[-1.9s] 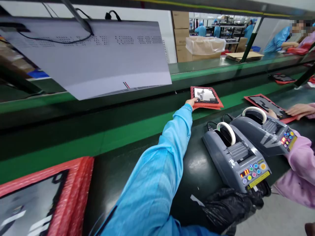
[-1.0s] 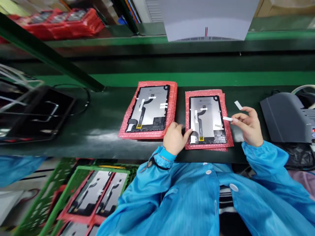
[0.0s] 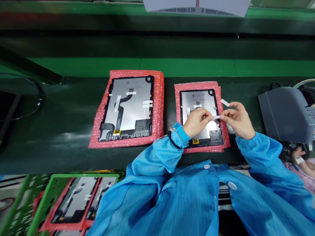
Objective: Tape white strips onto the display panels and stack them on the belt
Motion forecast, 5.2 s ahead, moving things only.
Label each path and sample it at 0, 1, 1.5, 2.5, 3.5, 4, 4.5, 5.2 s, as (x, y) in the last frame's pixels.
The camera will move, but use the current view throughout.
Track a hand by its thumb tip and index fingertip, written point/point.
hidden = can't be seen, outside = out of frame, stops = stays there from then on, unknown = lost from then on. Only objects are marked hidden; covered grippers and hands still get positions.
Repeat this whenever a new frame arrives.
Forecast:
white tape strip: (225, 102) (225, 103) (224, 104) (217, 111) (216, 113) (216, 113) (215, 114) (145, 103)
left hand: (213, 117)/(210, 121) (213, 117)/(211, 120) (212, 118)/(209, 115) (213, 109)/(211, 113) (211, 110)/(209, 114) (212, 112)/(209, 116) (212, 113)/(209, 115) (209, 120)/(208, 110)
right hand: (218, 117)/(228, 107) (219, 116)/(228, 107) (215, 117)/(227, 106) (217, 111)/(221, 113) (218, 111)/(219, 113) (218, 112)/(219, 115) (218, 113)/(219, 115) (225, 120)/(218, 114)

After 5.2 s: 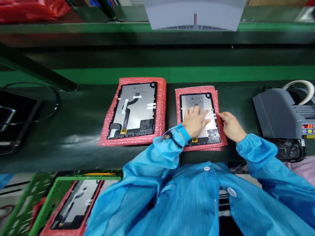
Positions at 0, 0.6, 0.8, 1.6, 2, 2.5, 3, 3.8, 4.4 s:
display panel on red bubble wrap: (199, 118) (202, 119) (194, 116) (130, 110) stops
white tape strip: hidden hidden hidden hidden (298, 142) outside outside (231, 106) (224, 102)
white tape strip: hidden hidden hidden hidden hidden (301, 142) (300, 143) (216, 119) (214, 115)
left hand: (207, 120)/(206, 111) (182, 125)/(181, 133) (169, 121)/(165, 113) (150, 132)/(146, 120) (205, 126)/(207, 121) (204, 124)/(204, 120) (204, 123)/(205, 120) (213, 118)/(209, 122) (211, 115)/(208, 118)
right hand: (222, 121)/(216, 115) (212, 118)/(215, 113) (202, 110)/(202, 95) (217, 133)/(217, 136) (301, 142)/(293, 144) outside/(314, 151) (301, 144)/outside (220, 121)/(233, 111) (214, 114)/(226, 107)

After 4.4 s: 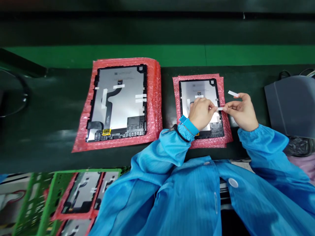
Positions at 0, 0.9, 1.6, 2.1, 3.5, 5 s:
display panel on red bubble wrap: (201, 108) (201, 108) (201, 108) (201, 108) (201, 108) (103, 83)
white tape strip: (233, 94) (227, 95) (221, 103) (218, 105) (217, 105) (138, 94)
white tape strip: (220, 109) (217, 109) (138, 98) stops
left hand: (215, 108)/(213, 112) (214, 109)/(211, 113) (217, 101)/(214, 105) (214, 103)/(211, 106) (213, 104)/(208, 103) (70, 100)/(68, 97)
right hand: (220, 108)/(235, 99) (218, 109)/(230, 98) (219, 116)/(224, 107) (218, 103)/(222, 106) (220, 105)/(223, 105) (130, 77)/(132, 53)

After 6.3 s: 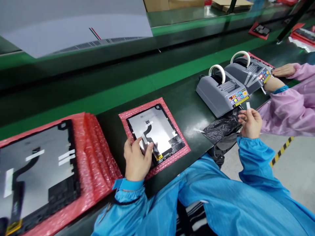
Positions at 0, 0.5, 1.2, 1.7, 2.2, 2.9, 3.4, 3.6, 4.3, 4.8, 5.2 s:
white tape strip: (248, 106) (251, 101) (168, 118) (163, 112) (172, 110) (171, 111) (176, 106) (166, 119) (166, 122) (169, 122) (169, 123)
white tape strip: hidden (238, 109) (168, 136) (163, 128) (170, 124) stops
left hand: (150, 144)/(142, 138) (155, 139)/(149, 131) (171, 132)/(169, 136) (163, 128)/(163, 133) (169, 124)/(168, 128) (169, 126)/(169, 130) (164, 124)/(160, 123) (161, 119)/(162, 121) (165, 121)/(165, 125) (166, 122)/(167, 125) (167, 123)/(167, 126)
right hand: (248, 108)/(248, 111) (239, 108)/(251, 106) (170, 135)/(179, 117) (164, 128)/(174, 113) (170, 123)/(179, 111) (173, 123)/(178, 112) (177, 120)/(181, 108) (170, 124)/(174, 117) (167, 120)/(173, 120) (174, 120)/(175, 121) (174, 121)/(176, 122)

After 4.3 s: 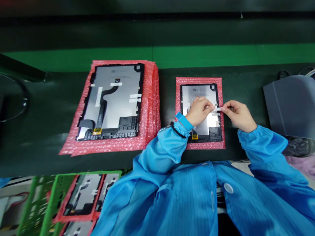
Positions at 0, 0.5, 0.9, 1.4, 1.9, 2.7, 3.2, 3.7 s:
display panel on red bubble wrap: (201, 113) (201, 113) (201, 113) (201, 113) (202, 114) (95, 87) (113, 101) (112, 105)
stack of bubble-wrapped display panels: (115, 108) (115, 108) (115, 108) (115, 108) (115, 108) (115, 108) (115, 108) (123, 113)
white tape strip: (218, 109) (217, 110) (216, 111) (148, 14) stops
left hand: (214, 107)/(211, 111) (212, 108)/(210, 111) (213, 109)/(210, 112) (214, 115)/(214, 109) (184, 120)/(180, 114) (56, 108)/(64, 99) (51, 125)/(42, 120) (81, 139)/(116, 126)
right hand: (219, 108)/(222, 110) (220, 110)/(221, 112) (219, 110)/(220, 113) (225, 115)/(218, 109) (222, 105)/(222, 106) (135, 65)/(105, 12) (167, 74)/(166, 72) (155, 73)/(152, 73)

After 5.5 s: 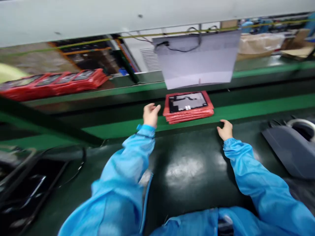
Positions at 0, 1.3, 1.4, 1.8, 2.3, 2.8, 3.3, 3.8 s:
white tape strip: hidden outside outside outside outside outside (227, 136) (231, 134)
white tape strip: hidden hidden hidden outside outside outside (222, 139) (224, 139)
right hand: (217, 128)/(217, 121) outside outside outside outside outside (222, 150)/(228, 142) (224, 150)/(234, 140)

